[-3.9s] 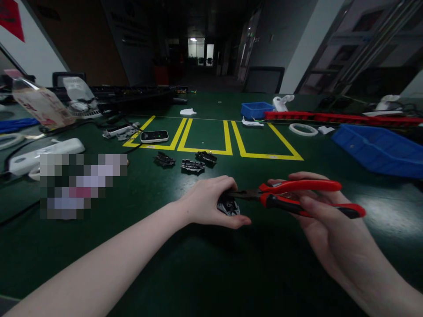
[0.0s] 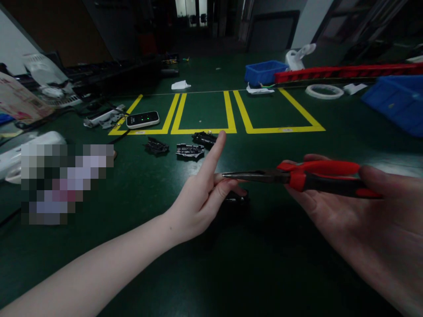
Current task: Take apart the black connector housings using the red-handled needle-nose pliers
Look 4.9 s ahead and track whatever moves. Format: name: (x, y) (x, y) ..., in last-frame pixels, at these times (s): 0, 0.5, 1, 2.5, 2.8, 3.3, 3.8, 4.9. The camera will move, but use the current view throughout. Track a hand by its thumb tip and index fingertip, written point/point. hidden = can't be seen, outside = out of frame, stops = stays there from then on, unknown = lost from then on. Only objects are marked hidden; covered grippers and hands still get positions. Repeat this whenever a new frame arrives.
red-handled needle-nose pliers: (306, 178) (312, 179) (324, 172) (319, 181) (314, 185) (314, 182) (315, 179) (308, 184)
black connector housing: (235, 198) (235, 198) (232, 201) (225, 197) (226, 198) (222, 194) (218, 192) (225, 195)
left hand: (232, 180)/(223, 130) (231, 178)/(223, 124) (249, 224)/(242, 174) (243, 212)/(230, 189) (244, 213)/(232, 191) (244, 207)/(234, 189) (230, 191)/(230, 188) (235, 206)/(234, 193)
right hand: (352, 159)/(325, 155) (373, 164)/(344, 161) (373, 157)/(347, 151) (373, 168)/(371, 165) (351, 184)/(343, 153) (353, 182)/(348, 150) (365, 161)/(327, 152) (361, 165)/(316, 158)

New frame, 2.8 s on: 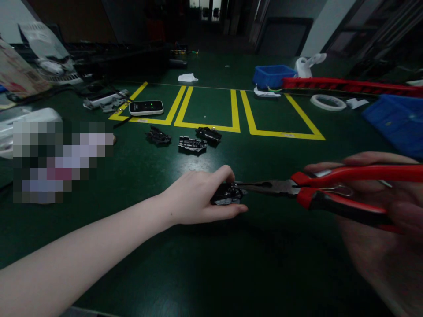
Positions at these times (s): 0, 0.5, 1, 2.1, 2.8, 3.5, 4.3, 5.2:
red-handled needle-nose pliers: (317, 188) (319, 185) (319, 182) (312, 186) (312, 189) (328, 190) (321, 186) (307, 188)
black connector housing: (227, 194) (224, 190) (220, 187) (226, 191) (225, 192) (224, 184) (222, 181) (222, 186)
left hand: (243, 209)/(232, 187) (244, 204)/(234, 186) (232, 188)/(231, 185) (234, 203)/(234, 190) (233, 199)/(228, 190) (227, 194)/(226, 185) (229, 193)/(233, 182) (223, 189)/(219, 188)
right hand: (355, 190)/(351, 160) (359, 188)/(357, 156) (374, 168)/(333, 158) (369, 171)/(322, 162) (364, 174)/(324, 163) (362, 195)/(360, 158) (344, 195)/(352, 157) (343, 179)/(323, 163)

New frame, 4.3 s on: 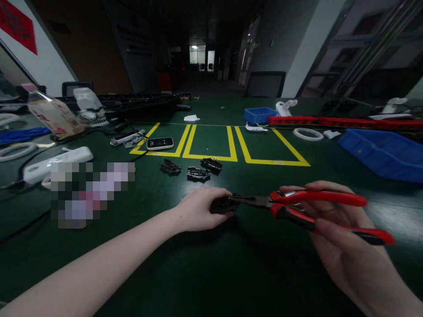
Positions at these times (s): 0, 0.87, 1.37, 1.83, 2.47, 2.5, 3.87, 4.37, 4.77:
red-handled needle-nose pliers: (294, 206) (290, 208) (284, 205) (282, 207) (291, 214) (291, 214) (299, 220) (297, 225) (295, 218)
black connector housing: (225, 205) (225, 210) (228, 212) (228, 214) (226, 214) stops
left hand: (231, 215)/(233, 206) (226, 213)/(222, 212) (241, 221)/(223, 219) (241, 223)/(221, 218) (240, 225)/(227, 217) (239, 225)/(226, 217) (233, 222)/(243, 205) (234, 223)/(239, 210) (233, 222)/(228, 215)
right hand: (306, 212)/(310, 184) (309, 200)/(299, 188) (304, 193)/(291, 190) (301, 195)/(287, 192) (307, 216)/(302, 189) (307, 217)/(302, 190) (322, 235)/(318, 194) (318, 246)/(320, 202) (315, 224)/(307, 189)

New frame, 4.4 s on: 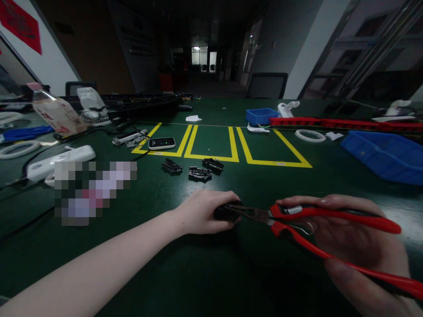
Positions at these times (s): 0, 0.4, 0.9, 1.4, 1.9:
red-handled needle-nose pliers: (299, 225) (297, 218) (299, 216) (299, 210) (295, 212)
left hand: (235, 223)/(240, 210) (234, 222)/(229, 215) stops
right hand: (320, 246)/(323, 202) (317, 225)/(309, 189) (320, 218)/(313, 189) (333, 207)/(315, 181) (317, 208)/(308, 185)

